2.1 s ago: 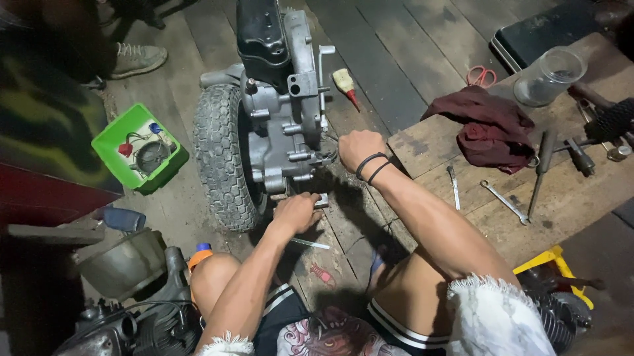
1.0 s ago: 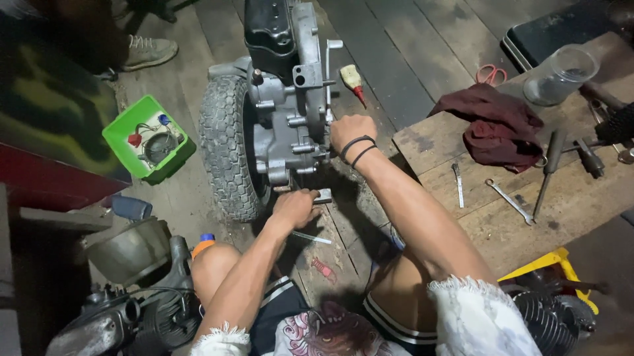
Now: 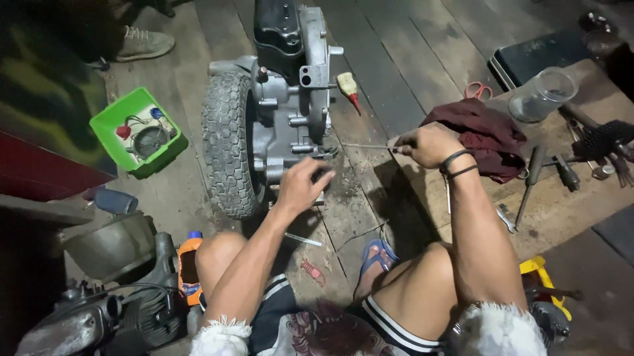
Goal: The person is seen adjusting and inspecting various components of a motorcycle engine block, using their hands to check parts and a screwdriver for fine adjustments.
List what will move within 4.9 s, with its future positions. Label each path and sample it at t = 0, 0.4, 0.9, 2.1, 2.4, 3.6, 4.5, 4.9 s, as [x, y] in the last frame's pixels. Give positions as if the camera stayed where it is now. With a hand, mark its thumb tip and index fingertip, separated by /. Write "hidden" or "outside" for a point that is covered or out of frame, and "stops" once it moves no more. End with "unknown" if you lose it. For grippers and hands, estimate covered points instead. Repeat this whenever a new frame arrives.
long screwdriver with amber handle: [386, 147] [375, 162] [371, 164] [392, 140] [395, 142] [397, 143] [394, 140] [410, 129]
left hand: [334, 177]/[331, 170] [328, 174]/[324, 151] [321, 168]/[322, 162] [319, 197]/[316, 195] [323, 200]/[316, 194] [322, 190]/[316, 187] [311, 175]/[307, 171] [233, 157]/[201, 138]
right hand: [399, 147]/[401, 147] [381, 161]/[385, 161] [379, 166]/[378, 167] [398, 153]/[399, 149] [399, 152]/[400, 149] [402, 152]/[404, 151] [401, 152]/[403, 149] [400, 129]/[408, 123]

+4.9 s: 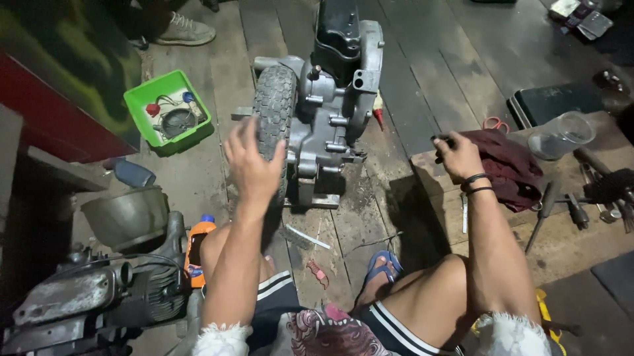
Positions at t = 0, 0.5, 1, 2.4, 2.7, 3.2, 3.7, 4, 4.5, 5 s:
long screwdriver with amber handle: [439, 144] [424, 110] [439, 116] [434, 115] [426, 121] [424, 120] [431, 119] [429, 120] [416, 119] [417, 121]
left hand: [281, 140]/[257, 117] [278, 165]/[252, 135] [276, 220]/[245, 190] [272, 179]/[255, 154] [277, 229]/[262, 203] [289, 227]/[285, 203] [287, 228]/[285, 203] [286, 229]/[287, 203] [277, 72]/[259, 55] [291, 254]/[279, 249]
right hand: [430, 142]/[437, 138] [429, 117]/[427, 106] [438, 113]/[438, 92] [428, 116]/[428, 105] [420, 117]/[421, 107] [415, 119]/[419, 106] [424, 121]/[427, 108] [422, 123]/[424, 111] [410, 113]/[409, 103] [409, 116]/[412, 104]

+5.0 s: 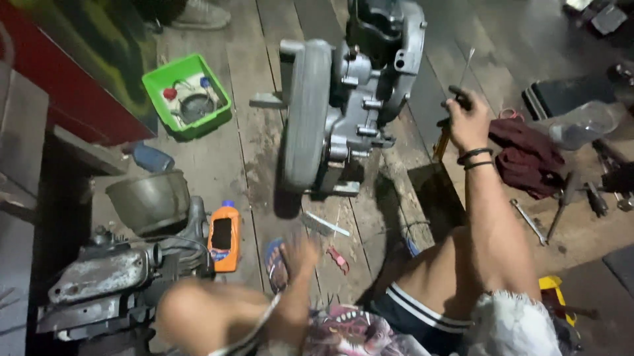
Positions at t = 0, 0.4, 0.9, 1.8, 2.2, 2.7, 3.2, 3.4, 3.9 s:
long screwdriver with amber handle: [455, 104] [452, 97] [440, 99] [432, 107] stops
left hand: [316, 237]/[302, 232] [326, 220]/[320, 215] [342, 232]/[337, 225] stops
right hand: [447, 98]/[451, 87] [441, 95]/[444, 84] [434, 102]/[435, 90] [423, 109]/[425, 99] [421, 109]/[421, 99] stops

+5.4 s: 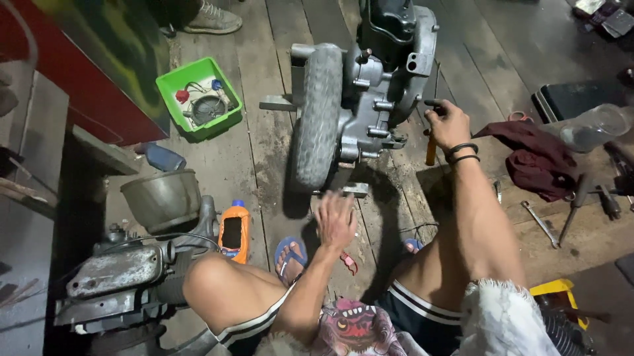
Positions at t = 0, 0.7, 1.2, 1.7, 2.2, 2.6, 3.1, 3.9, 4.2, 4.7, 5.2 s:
long screwdriver with amber handle: [435, 111] [440, 112] [445, 113] [456, 118] [452, 115] [456, 118] [452, 117] [456, 119] [458, 120] [470, 122] [484, 129]
left hand: [353, 211]/[353, 194] [327, 179]/[295, 164] [329, 217]/[312, 205] [327, 193]/[292, 178] [318, 204]/[294, 196] [325, 194]/[291, 180] [328, 207]/[298, 186] [351, 229]/[347, 219] [345, 229]/[338, 228] [361, 106]/[349, 74] [332, 181]/[318, 166]
right hand: [426, 111]/[430, 106] [432, 108]/[436, 102] [437, 110]/[440, 104] [447, 116]/[449, 110] [444, 115]/[447, 108] [447, 118]/[450, 111] [444, 116]/[447, 111] [447, 119]/[450, 113] [451, 117]/[453, 112] [462, 121]/[465, 114] [475, 127]/[479, 124]

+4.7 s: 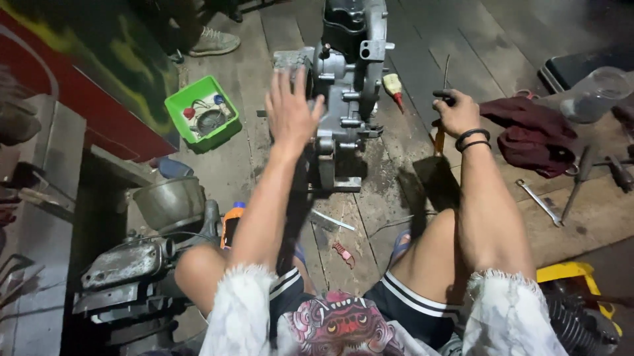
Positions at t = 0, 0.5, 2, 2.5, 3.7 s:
long screwdriver with amber handle: [443, 102] [461, 107] [424, 81] [426, 85] [422, 88]
left hand: [319, 96]/[302, 68] [308, 172]/[288, 157] [314, 102]/[287, 69] [315, 104]/[289, 70] [314, 110]/[286, 78]
right hand: [433, 102]/[438, 94] [450, 107]/[455, 103] [418, 89]/[419, 78] [419, 90]/[420, 80] [416, 96]/[416, 86]

